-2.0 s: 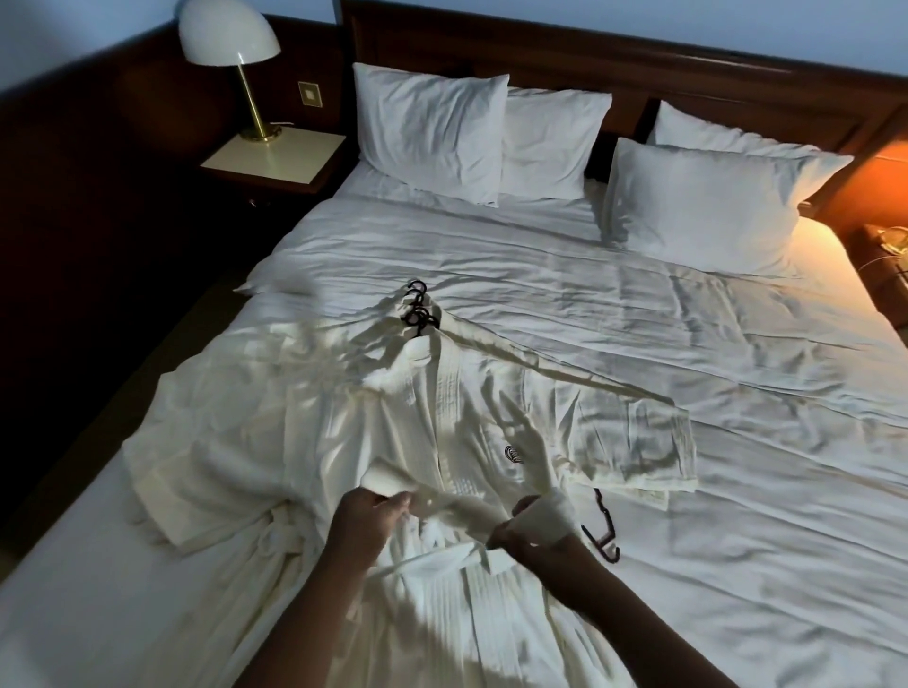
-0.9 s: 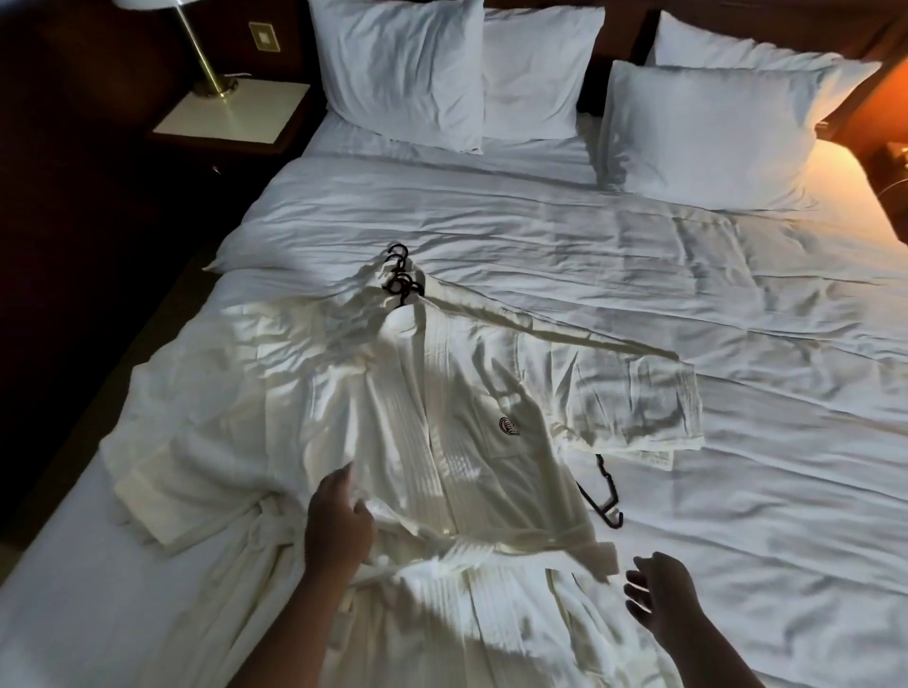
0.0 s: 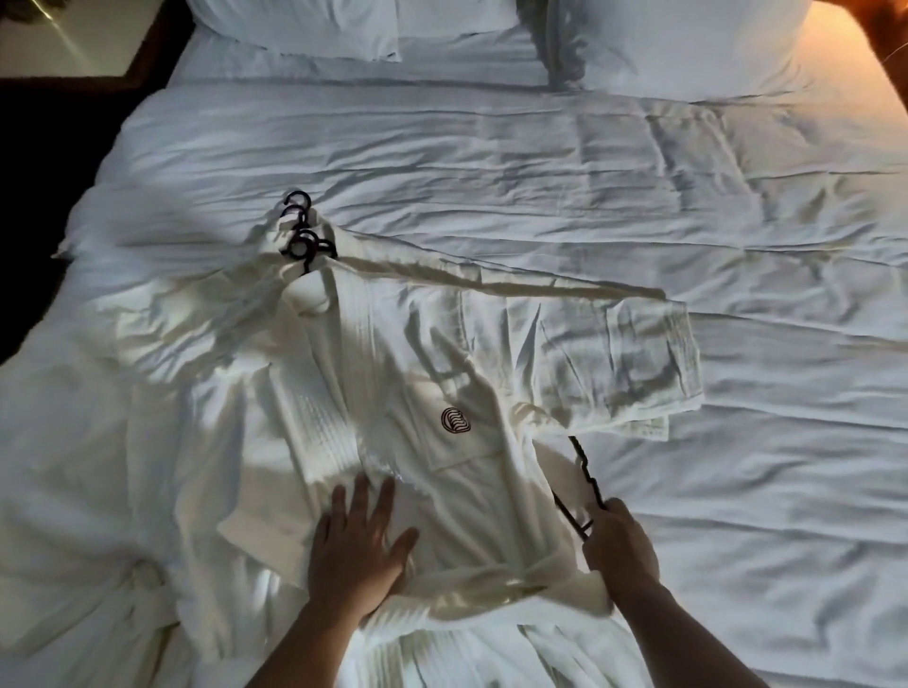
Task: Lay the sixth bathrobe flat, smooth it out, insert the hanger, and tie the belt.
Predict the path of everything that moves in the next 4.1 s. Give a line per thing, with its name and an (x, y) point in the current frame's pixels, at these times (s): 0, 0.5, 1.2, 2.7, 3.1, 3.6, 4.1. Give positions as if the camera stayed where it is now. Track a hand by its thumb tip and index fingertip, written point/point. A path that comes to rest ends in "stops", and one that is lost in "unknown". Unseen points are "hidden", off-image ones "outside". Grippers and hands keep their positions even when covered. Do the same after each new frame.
white bathrobe with belt: (383, 468) (383, 468) (383, 468) (349, 400) (349, 395) (339, 403) (354, 397)
dark plastic hanger: (582, 489) (656, 598) (592, 477) (356, 320) (343, 310) (306, 319) (305, 328)
left hand: (412, 529)/(387, 492) (412, 534)/(387, 494) (405, 525)/(396, 479) (265, 314)/(271, 313) (264, 314)/(268, 302) (272, 318)/(276, 311) (277, 326)/(279, 305)
right hand: (595, 544)/(593, 533) (691, 643)/(711, 637) (619, 448)/(605, 486) (355, 289)/(368, 306) (343, 276)/(358, 298) (316, 363)/(341, 364) (377, 315)/(389, 313)

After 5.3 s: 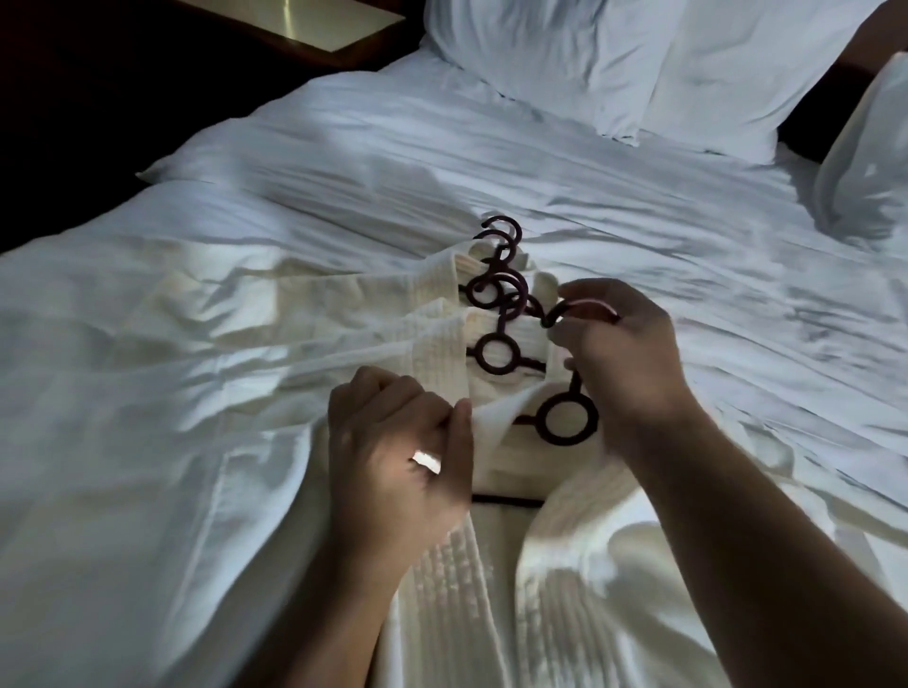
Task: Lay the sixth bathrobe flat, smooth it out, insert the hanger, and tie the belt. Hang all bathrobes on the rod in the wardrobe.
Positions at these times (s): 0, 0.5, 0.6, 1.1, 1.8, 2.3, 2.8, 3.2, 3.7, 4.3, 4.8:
white bathrobe with belt: (525, 596) (534, 573) (525, 564) (507, 566) outside hidden hidden hidden hidden hidden hidden
dark plastic hanger: (560, 443) (550, 418) (547, 426) (534, 404) hidden hidden hidden hidden hidden hidden hidden
white bathrobe on hanger: (426, 352) (449, 350) (466, 351) (457, 355) hidden hidden hidden hidden hidden hidden hidden
left hand: (448, 399)/(433, 452) (443, 397)/(426, 353) (434, 393)/(414, 326) (431, 399)/(426, 360) outside/(337, 565) unknown
right hand: (551, 333)/(551, 293) (549, 300)/(553, 291) (565, 285)/(581, 325) (506, 279)/(502, 280) unknown

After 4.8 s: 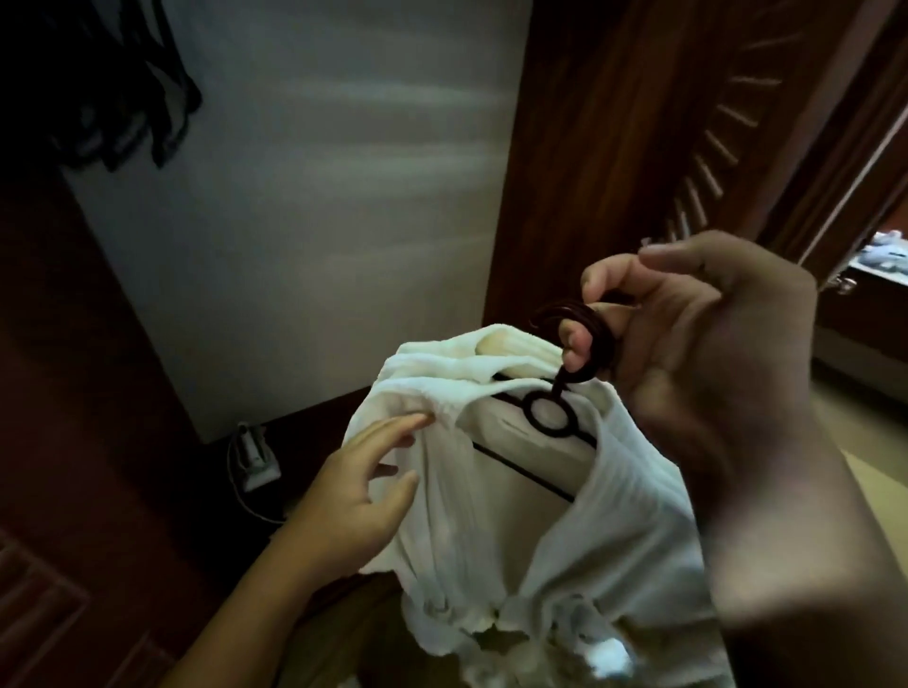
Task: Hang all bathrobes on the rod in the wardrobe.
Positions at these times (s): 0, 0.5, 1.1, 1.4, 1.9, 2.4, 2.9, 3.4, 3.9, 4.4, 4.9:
white bathrobe with belt: (525, 532) (411, 372) (344, 202) (369, 123) (292, 63) (250, 80) (267, 38) stops
dark plastic hanger: (542, 433) (413, 271) (343, 112) (346, 56) outside outside outside stops
white bathrobe on hanger: (454, 369) hidden hidden hidden (379, 52) (373, 64) (380, 75) (375, 75) (367, 90) (359, 94) (365, 85)
white bathrobe on hanger: (468, 342) (333, 135) (372, 84) (383, 70) (394, 55) (394, 67) (404, 70) (424, 62) (445, 57) (429, 64) (436, 57)
left hand: (414, 466)/(434, 414) (364, 294)/(375, 280) (350, 104)/(355, 83) (354, 42)/(363, 31) outside outside (378, 15)/(375, 21) outside outside outside outside
right hand: (640, 269)/(589, 303) (459, 147)/(438, 174) (351, 52)/(353, 33) (352, 12)/outside outside outside outside outside outside outside outside

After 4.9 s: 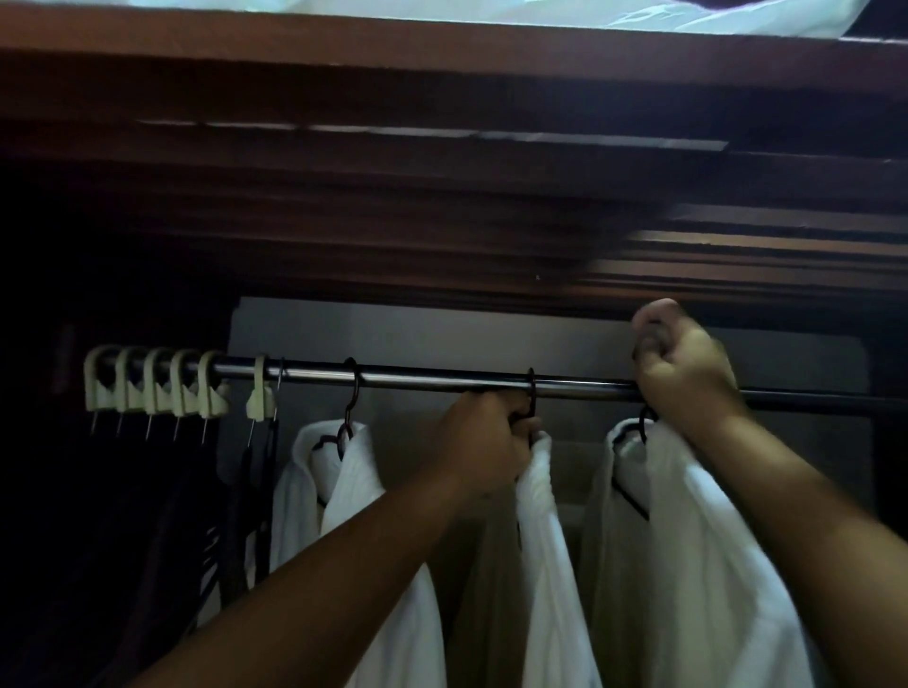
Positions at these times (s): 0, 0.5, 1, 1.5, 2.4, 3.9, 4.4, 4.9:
white bathrobe on hanger: (532, 582) (535, 587) (550, 641) outside hidden hidden hidden hidden
white bathrobe on hanger: (688, 575) (676, 598) (706, 682) outside hidden hidden hidden hidden
right hand: (651, 347)/(633, 335) (630, 392)/(615, 363) (634, 466)/(620, 396) unknown

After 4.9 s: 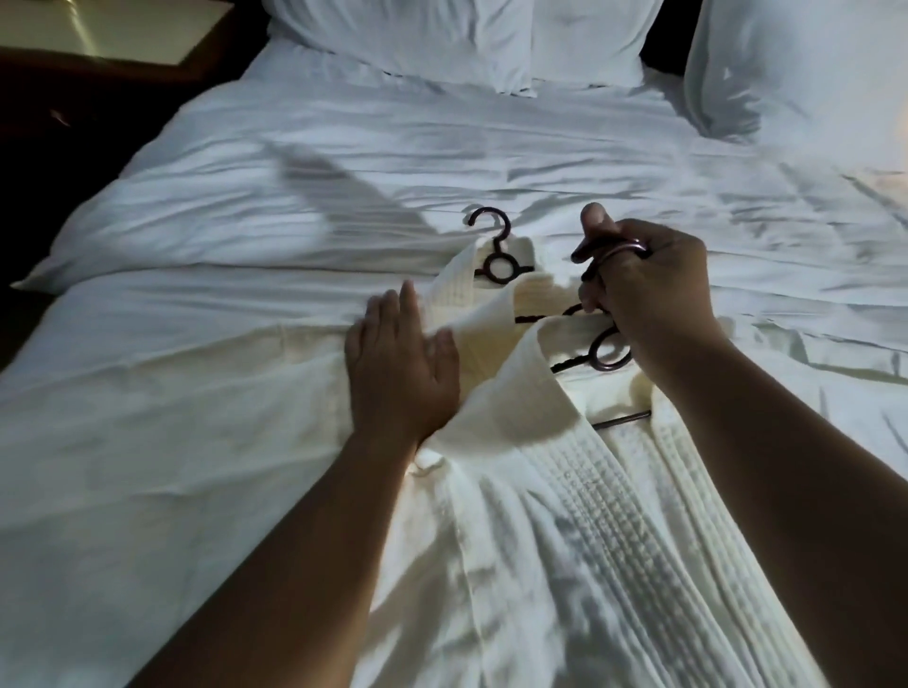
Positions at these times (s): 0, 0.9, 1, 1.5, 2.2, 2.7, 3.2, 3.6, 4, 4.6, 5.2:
white bathrobe on hanger: (567, 518) (587, 551) (585, 554) outside hidden hidden hidden hidden hidden hidden hidden
white bathrobe on hanger: (485, 333) (518, 369) (510, 373) (523, 536) hidden hidden hidden hidden hidden hidden hidden
white bathrobe on hanger: (454, 284) (531, 312) (526, 316) (509, 399) hidden hidden hidden hidden hidden hidden hidden
left hand: (444, 332)/(408, 293) (473, 351)/(480, 313) (466, 360)/(472, 329) outside unknown
right hand: (593, 236)/(581, 271) (608, 244)/(592, 276) (607, 256)/(593, 290) (875, 523)/(867, 492) unknown

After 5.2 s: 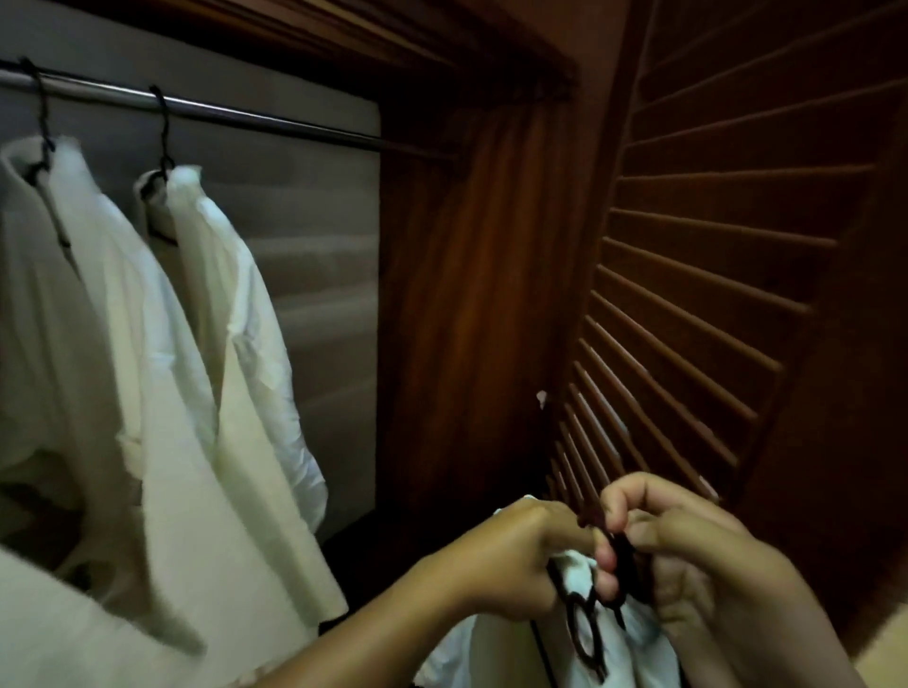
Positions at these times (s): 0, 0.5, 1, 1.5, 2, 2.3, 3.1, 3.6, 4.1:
white bathrobe on hanger: (539, 645) (436, 473) (395, 342) (370, 246) (343, 246) (387, 225) stops
white bathrobe on hanger: hidden hidden hidden (397, 271) (396, 260) (400, 275) (446, 296) (417, 271) (390, 272)
white bathrobe on hanger: hidden hidden hidden (422, 264) (422, 256) (430, 267) (458, 281) (468, 273) (458, 266)
left hand: (578, 576)/(590, 585) (470, 405)/(488, 382) (403, 326)/(412, 313) (324, 214)/(339, 218) (284, 145)/(288, 169) (352, 183)/(349, 174) (423, 259)/(431, 258) (379, 161)/(392, 163) (362, 170)/(371, 179)
right hand: (628, 592)/(604, 552) (473, 339)/(482, 339) (407, 286)/(406, 281) (409, 237)/(411, 235) (423, 239)/(406, 242) (414, 241)/(415, 233) (436, 229)/(440, 219) (462, 221)/(466, 213) (458, 202)/(460, 192)

